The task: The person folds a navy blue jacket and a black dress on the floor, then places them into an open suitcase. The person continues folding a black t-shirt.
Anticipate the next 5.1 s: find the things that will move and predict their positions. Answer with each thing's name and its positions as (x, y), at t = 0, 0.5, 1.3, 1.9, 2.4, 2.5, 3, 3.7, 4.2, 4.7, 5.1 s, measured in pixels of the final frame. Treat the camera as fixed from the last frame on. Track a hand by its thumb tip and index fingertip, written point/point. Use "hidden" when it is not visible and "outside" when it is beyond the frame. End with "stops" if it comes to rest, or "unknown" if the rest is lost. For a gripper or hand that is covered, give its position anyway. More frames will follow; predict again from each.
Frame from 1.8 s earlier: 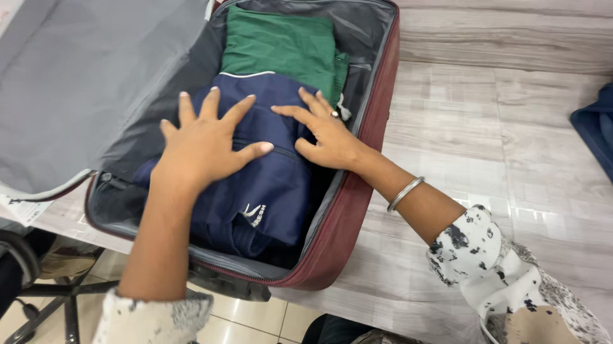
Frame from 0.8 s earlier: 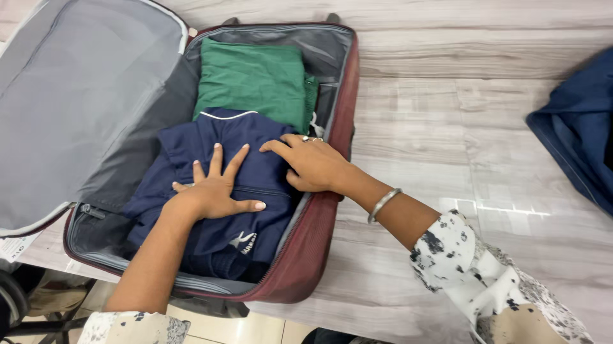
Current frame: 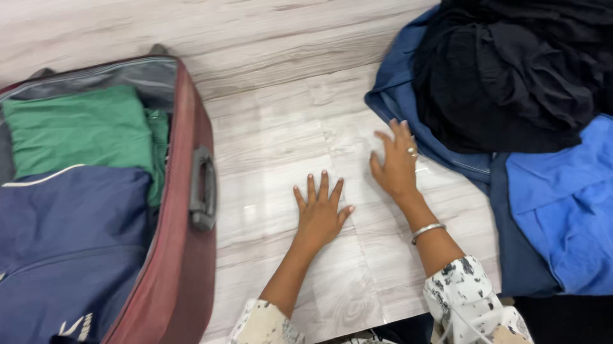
black dress with patterned bodice: (508, 76) (508, 76) (414, 111) (390, 129) (376, 153) (372, 163) (363, 179) (348, 158) (359, 172) (334, 205) (344, 203)
left hand: (352, 206)/(340, 177) (358, 195)/(351, 170) (353, 187)/(343, 167) (241, 160)/(253, 155) (255, 158)/(270, 158) (253, 159)/(270, 160) (282, 187)/(275, 202) (150, 176)/(125, 163) (273, 158)/(270, 159) (179, 170)/(157, 152) (289, 176)/(254, 138)
right hand: (374, 152)/(377, 130) (488, 107)/(547, 87) (290, 236)/(273, 221) (416, 138)/(441, 97) (284, 240)/(278, 230) (273, 270)/(264, 255) (408, 128)/(410, 116) (335, 206)/(321, 186) (316, 234)/(312, 218) (326, 179)/(321, 122) (313, 165)/(316, 126)

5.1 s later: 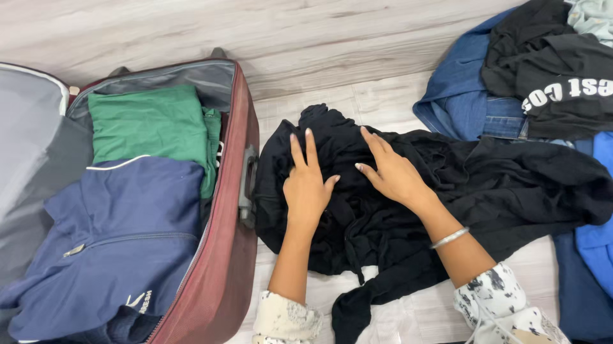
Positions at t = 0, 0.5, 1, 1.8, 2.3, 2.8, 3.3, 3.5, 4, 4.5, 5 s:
black dress with patterned bodice: (393, 210) (396, 216) (379, 204) (409, 209) (402, 222) (404, 216) (407, 221) (412, 221) (420, 207) (423, 208) (417, 209)
left hand: (335, 179)/(306, 140) (298, 161)/(314, 152) (237, 161)/(223, 140) (310, 167)/(303, 165) (331, 167)/(334, 148) (313, 162)/(313, 150) (290, 155)/(300, 146) (304, 156)/(312, 154) (380, 201)/(376, 184) (318, 166)/(315, 162) (297, 152)/(305, 153)
right hand: (360, 171)/(366, 133) (353, 189)/(366, 126) (383, 155)/(409, 99) (440, 140)/(485, 92) (367, 191)/(368, 144) (413, 157)/(416, 151) (376, 181)/(379, 149) (390, 172)/(394, 135) (435, 124)/(422, 118) (468, 123)/(477, 104) (456, 117)/(453, 102)

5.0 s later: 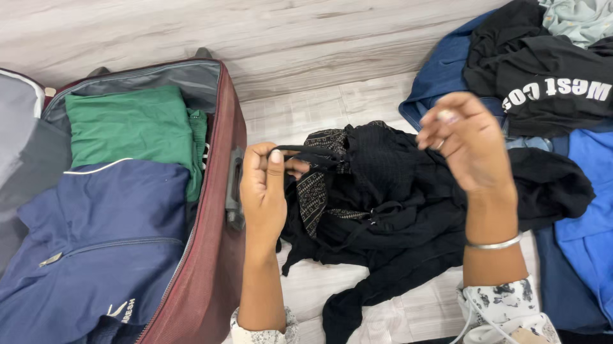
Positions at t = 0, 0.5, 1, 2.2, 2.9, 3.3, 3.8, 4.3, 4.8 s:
black dress with patterned bodice: (402, 205) (402, 212) (410, 204) (404, 205) (407, 222) (401, 216) (397, 200) (405, 198) (402, 203)
left hand: (279, 151)/(287, 152) (319, 158)/(315, 149) (379, 204)/(379, 184) (312, 183)/(311, 177) (359, 204)/(357, 193) (289, 179)/(291, 169) (220, 160)/(269, 166) (245, 159)/(238, 151) (200, 156)/(212, 156)
right hand: (439, 110)/(436, 96) (365, 163)/(375, 150) (443, 99)/(442, 108) (414, 132)/(413, 131) (377, 205)/(375, 181) (386, 196)/(386, 165) (445, 118)/(444, 112) (611, 83)/(605, 66) (554, 99)/(548, 52)

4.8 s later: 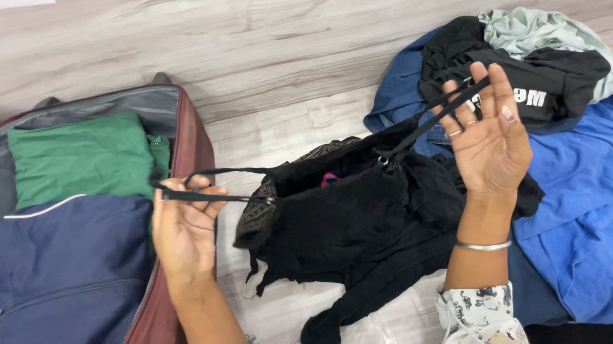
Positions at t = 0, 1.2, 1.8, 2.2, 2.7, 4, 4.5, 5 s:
black dress with patterned bodice: (374, 220) (368, 219) (363, 204) (340, 164) (336, 177) (335, 232) (319, 207) (344, 278)
left hand: (168, 185)/(181, 185) (283, 242)/(268, 211) (256, 164)/(246, 148) (246, 135)/(240, 86) (203, 120)/(177, 97) (227, 195)/(238, 172) (205, 166)/(177, 127) (214, 302)/(226, 274)
right hand: (501, 113)/(493, 70) (389, 201)/(386, 150) (421, 116)/(426, 110) (434, 92)/(463, 67) (429, 106)/(441, 87) (461, 143)/(458, 129) (494, 93)/(493, 73) (485, 210)/(468, 199)

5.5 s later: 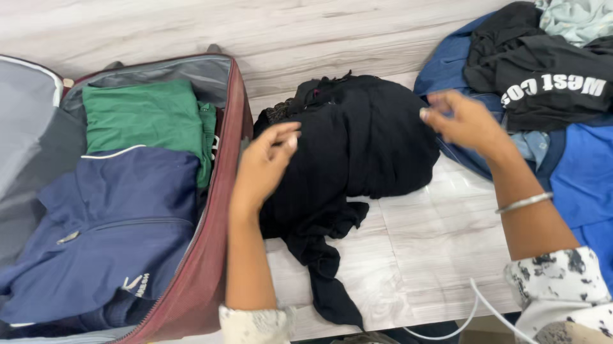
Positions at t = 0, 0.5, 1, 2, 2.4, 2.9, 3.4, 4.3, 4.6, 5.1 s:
black dress with patterned bodice: (345, 158) (338, 142) (337, 133) (349, 203) (349, 204) (357, 214) (351, 201) (345, 200) (345, 195) (348, 190)
left hand: (295, 151)/(288, 134) (263, 131)/(256, 123) (328, 179)/(320, 158) (385, 268)/(388, 262) (339, 177)/(334, 167) (336, 180)/(330, 178) (302, 142)/(304, 142) (314, 161)/(303, 139) (313, 150)/(304, 130) (314, 144)/(303, 126)
right hand: (422, 116)/(433, 99) (452, 97)/(439, 92) (364, 178)/(374, 149) (389, 148)/(384, 135) (361, 167)/(363, 163) (349, 147)/(354, 130) (360, 141)/(357, 133) (348, 138)/(356, 120) (344, 131)/(350, 113) (342, 120)/(347, 103)

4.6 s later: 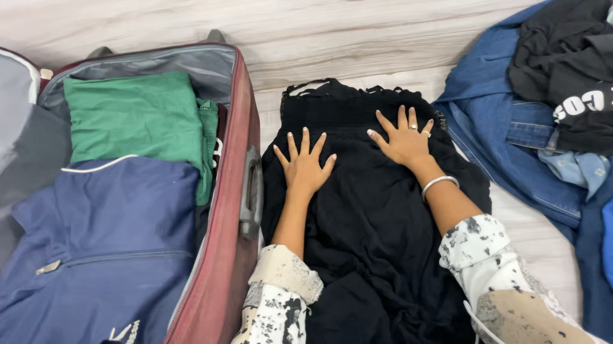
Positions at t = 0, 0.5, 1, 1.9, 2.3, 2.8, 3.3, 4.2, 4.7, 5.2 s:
black dress with patterned bodice: (369, 210) (372, 203) (371, 196) (373, 217) (370, 209) (373, 219) (374, 242) (386, 258) (396, 258) (389, 253)
left hand: (334, 157)/(324, 133) (335, 149)/(322, 127) (335, 148)/(322, 126) (299, 133)/(282, 125) (301, 120)/(291, 114) (353, 137)/(346, 114) (327, 206)/(290, 170) (342, 273)/(327, 249) (368, 339)/(358, 301) outside
right hand: (371, 136)/(379, 112) (369, 121)/(375, 100) (374, 117)/(378, 98) (331, 160)/(332, 133) (329, 158)/(328, 134) (334, 164)/(335, 145) (331, 165)/(333, 141) (340, 130)/(339, 124) (339, 156)/(347, 141) (335, 174)/(336, 146)

